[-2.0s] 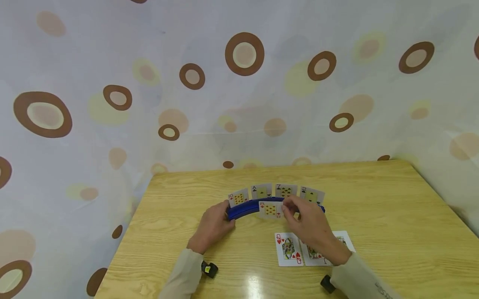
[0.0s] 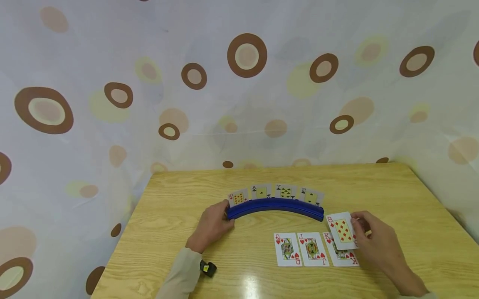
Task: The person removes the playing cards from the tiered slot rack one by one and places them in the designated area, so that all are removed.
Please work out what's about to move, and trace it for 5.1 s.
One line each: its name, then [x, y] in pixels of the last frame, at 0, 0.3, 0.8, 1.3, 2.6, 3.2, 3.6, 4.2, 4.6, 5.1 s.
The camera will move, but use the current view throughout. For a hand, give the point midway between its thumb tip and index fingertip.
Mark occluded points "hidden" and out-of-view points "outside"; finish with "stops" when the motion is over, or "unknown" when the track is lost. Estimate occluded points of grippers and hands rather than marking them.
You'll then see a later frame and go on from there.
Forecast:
eight of diamonds card: [343, 231] [356, 234] [367, 242] [365, 245] [362, 243] [363, 250] stops
right hand: [352, 216] [363, 218] [375, 224] [376, 228] [370, 230] [347, 209] [334, 199] [328, 194] stops

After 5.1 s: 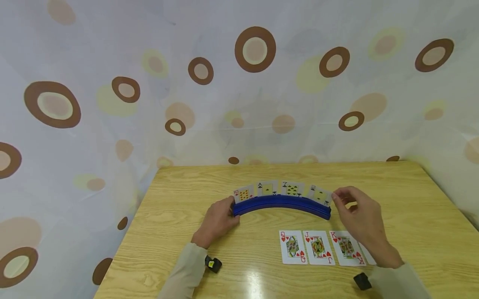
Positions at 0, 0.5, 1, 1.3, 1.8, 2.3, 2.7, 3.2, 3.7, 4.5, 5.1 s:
two of spades card: [320, 196] [317, 208] [311, 236] [304, 265] [297, 287] stops
right hand: [335, 195] [333, 205] [327, 229] [319, 250] [310, 267] [309, 266] [309, 263] [311, 242] [310, 211] [305, 182] [309, 182]

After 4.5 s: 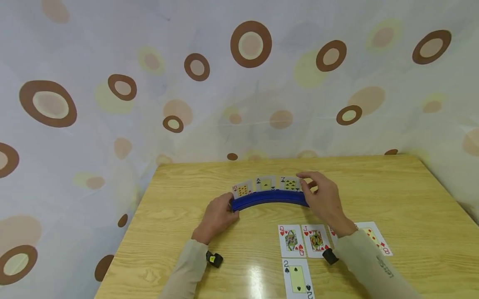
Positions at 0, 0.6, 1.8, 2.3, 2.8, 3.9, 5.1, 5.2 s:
seven of clubs card: [290, 184] [293, 184] [320, 219] [324, 239] [332, 263] [328, 278] stops
right hand: [303, 177] [307, 177] [334, 208] [338, 225] [339, 243] [334, 256] [282, 179] [280, 178]

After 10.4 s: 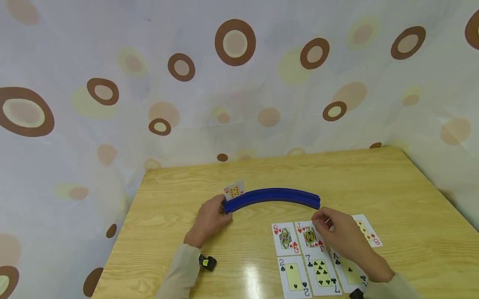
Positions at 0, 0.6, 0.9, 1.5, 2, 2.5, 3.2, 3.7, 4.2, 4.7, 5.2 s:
ten of diamonds card: [234, 191] [234, 191] [234, 191] [234, 191] [235, 192] [236, 193] [274, 202] [305, 216] [321, 224] [349, 238] [366, 250]
right hand: [316, 219] [285, 205] [271, 195] [254, 182] [248, 182] [250, 181] [283, 184] [312, 197] [328, 204] [352, 215] [371, 227]

